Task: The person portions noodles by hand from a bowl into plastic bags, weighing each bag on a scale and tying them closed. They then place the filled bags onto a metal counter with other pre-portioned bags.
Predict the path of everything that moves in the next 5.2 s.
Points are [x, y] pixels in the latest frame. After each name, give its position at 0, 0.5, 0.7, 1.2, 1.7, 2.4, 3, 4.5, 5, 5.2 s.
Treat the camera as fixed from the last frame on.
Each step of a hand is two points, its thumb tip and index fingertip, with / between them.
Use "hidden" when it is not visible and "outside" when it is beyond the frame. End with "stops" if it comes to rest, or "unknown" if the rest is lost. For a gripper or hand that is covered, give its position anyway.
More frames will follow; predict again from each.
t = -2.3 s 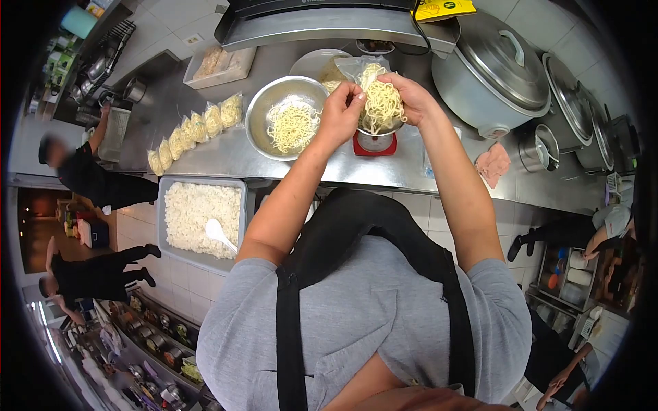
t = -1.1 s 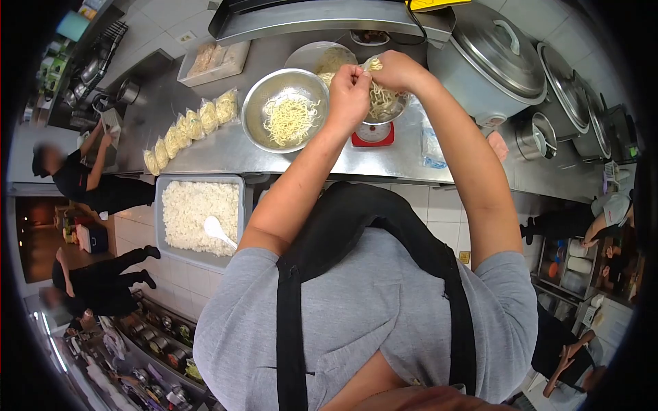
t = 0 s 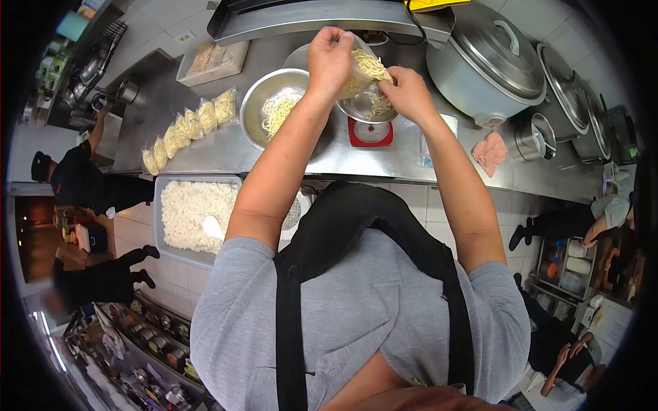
clear plastic portion bag: [360, 70] [350, 63] [336, 65] [311, 89] [311, 93] [317, 104] [313, 120] [197, 141] [197, 153] [236, 151]
handful of yellow noodles: [364, 70] [351, 69] [335, 72] [308, 102] [310, 105] [314, 116] [315, 124] [199, 146] [198, 155] [235, 153]
left hand: [351, 35]/[349, 38] [341, 20]/[339, 22] [334, 21]/[334, 23] [291, 46]/[292, 48] [291, 57]/[291, 59] [304, 64]/[303, 68] [296, 72]/[299, 73] [174, 125]/[178, 125] [184, 129]/[190, 128] [217, 140]/[222, 139]
right hand: [380, 82]/[385, 82] [375, 42]/[374, 28] [361, 64]/[362, 58] [361, 125]/[358, 94] [352, 126]/[371, 118] [361, 63]/[370, 85] [298, 56]/[305, 71] [321, 152]/[323, 149] [254, 184]/[254, 168] [232, 164]/[238, 135]

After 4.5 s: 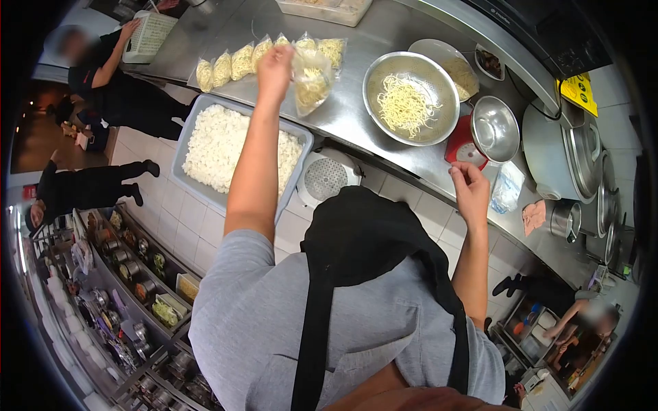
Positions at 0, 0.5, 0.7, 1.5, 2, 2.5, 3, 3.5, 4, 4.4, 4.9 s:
clear plastic portion bag: [311, 80] [334, 101] [402, 130] [513, 281] [486, 284] [490, 315] [453, 309] [447, 318] [505, 305] [543, 352] outside
handful of yellow noodles: [311, 87] [334, 104] [399, 132] [508, 282] [479, 286] [485, 316] [448, 310] [441, 320] [500, 307] [539, 353] outside
left hand: [292, 47]/[295, 49] [335, 63]/[337, 66] [403, 112]/[402, 112] [507, 263]/[516, 248] [474, 293]/[488, 265] [482, 315]/[497, 292] [463, 304]/[468, 289] [429, 313]/[440, 280] [520, 302]/[522, 297] [558, 348]/[568, 335] unknown
right hand: [455, 168]/[454, 165] [386, 169]/[386, 149] [379, 138]/[402, 111] [546, 305]/[552, 295] [524, 327]/[546, 306] [514, 323]/[513, 312] [472, 314]/[479, 307] [472, 308]/[465, 303] [524, 306]/[522, 283] [563, 357]/[568, 348] unknown

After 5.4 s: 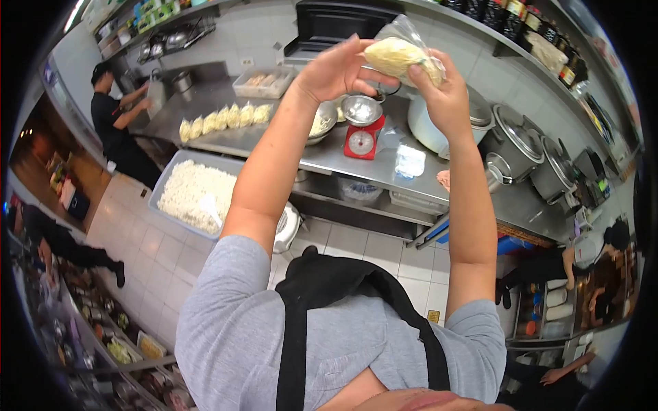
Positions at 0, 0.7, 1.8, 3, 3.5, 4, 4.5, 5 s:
clear plastic portion bag: [401, 58] [288, 156] [272, 105] stops
handful of yellow noodles: [401, 60] [289, 157] [272, 105] stops
large steel mixing bowl: [320, 120] [320, 120] [320, 120] [320, 120] [320, 120] [307, 118] [288, 121] [287, 115]
left hand: [357, 42]/[388, 50] [287, 152]/[283, 149] [267, 87]/[262, 83] [396, 149]/[394, 145] [394, 157]/[392, 151] [296, 112]/[289, 108] [271, 113]/[269, 110] [343, 120]/[344, 121]
right hand: [410, 68]/[416, 55] [302, 158]/[302, 164] [341, 185]/[346, 188] [441, 193]/[439, 192] [433, 171]/[431, 170] [406, 163]/[404, 163] [323, 131]/[325, 129] [332, 143]/[345, 140]

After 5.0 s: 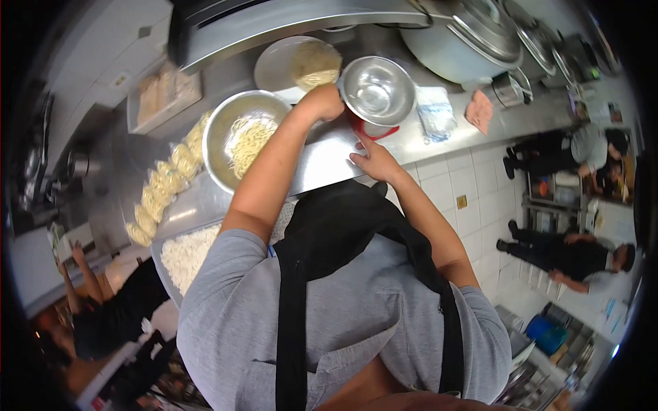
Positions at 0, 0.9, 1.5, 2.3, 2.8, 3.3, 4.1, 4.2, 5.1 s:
knotted plastic noodle bag: [315, 65] [319, 62] [338, 78] [435, 170] [458, 249] [401, 265] [306, 187] [275, 170] [234, 143]
large clump of yellow noodles: [315, 65] [319, 62] [338, 78] [435, 170] [458, 249] [401, 265] [306, 187] [275, 170] [234, 143]
left hand: [342, 104]/[339, 100] [344, 72]/[319, 56] [345, 72]/[329, 54] [435, 196]/[425, 130] [465, 239]/[460, 224] [405, 258]/[394, 241] [278, 175]/[279, 151] [239, 153]/[242, 131] [195, 146]/[201, 132]
right hand: [353, 157]/[359, 133] [391, 172]/[392, 159] [385, 172]/[377, 149] [430, 197]/[462, 164] [446, 264]/[468, 242] [397, 284]/[403, 267] [331, 217]/[328, 205] [301, 203]/[296, 190] [277, 160]/[265, 143]

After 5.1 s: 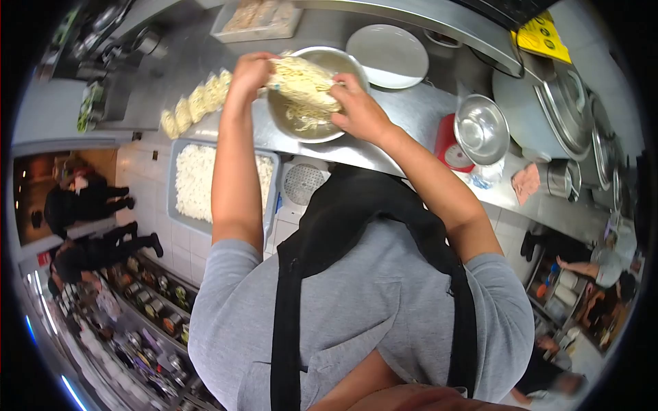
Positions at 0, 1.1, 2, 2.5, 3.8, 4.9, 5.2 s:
knotted plastic noodle bag: [304, 83] [309, 83] [310, 85] [321, 84] [322, 78] [318, 73] [318, 72]
large clump of yellow noodles: [304, 83] [309, 83] [310, 85] [321, 86] [324, 86] [318, 79] [318, 78]
empty clear plastic bag: [424, 108] [441, 100] [451, 89] stops
left hand: [270, 68]/[281, 59] [276, 75]/[282, 62] [281, 65]/[287, 55] [330, 127]/[338, 120] [314, 51]/[314, 48] [307, 41]/[312, 44] [310, 50]/[311, 55]
right hand: [334, 117]/[332, 96] [423, 101]/[427, 99] [342, 72]/[353, 68] [339, 64]/[325, 69] [318, 24]/[314, 25] [332, 74]/[335, 67] [330, 59]/[333, 62]

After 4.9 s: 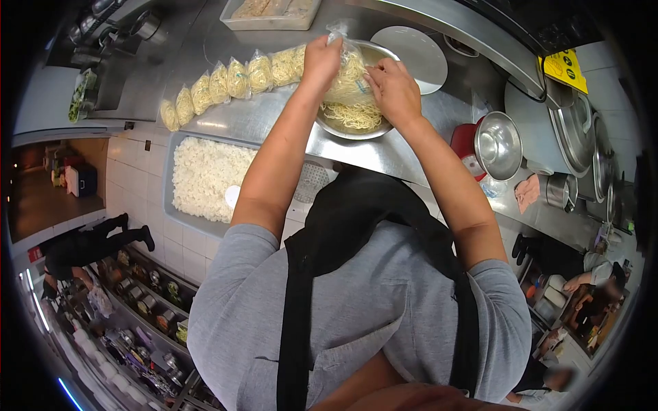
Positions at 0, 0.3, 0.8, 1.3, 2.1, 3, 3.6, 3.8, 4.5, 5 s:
large steel mixing bowl: [358, 90] [358, 90] [358, 90] [358, 90] [358, 90] [358, 90] [358, 90] [358, 90] [360, 109] [360, 107]
knotted plastic noodle bag: [349, 74] [350, 73] [361, 73] [353, 71] [340, 73] [322, 77] [294, 106] [311, 125] [324, 133] [326, 131]
large clump of yellow noodles: [349, 80] [350, 79] [364, 85] [360, 99] [378, 89] [368, 90] [364, 98] [358, 101] [364, 103] [359, 89]
left hand: [339, 38]/[342, 41] [343, 49]/[341, 54] [360, 83]/[359, 57] [356, 87]/[355, 75] [322, 51]/[330, 49] [297, 60]/[305, 59] [277, 90]/[269, 82] [290, 100]/[298, 98] [330, 114]/[324, 104] [329, 110]/[324, 103]
right hand: [366, 78]/[369, 70] [367, 63]/[369, 65] [381, 61]/[380, 64] [362, 86]/[361, 78] [389, 106]/[393, 82] [383, 107]/[384, 75] [370, 120]/[381, 74] [370, 118]/[368, 74] [367, 118]/[378, 66] [377, 98]/[373, 57]

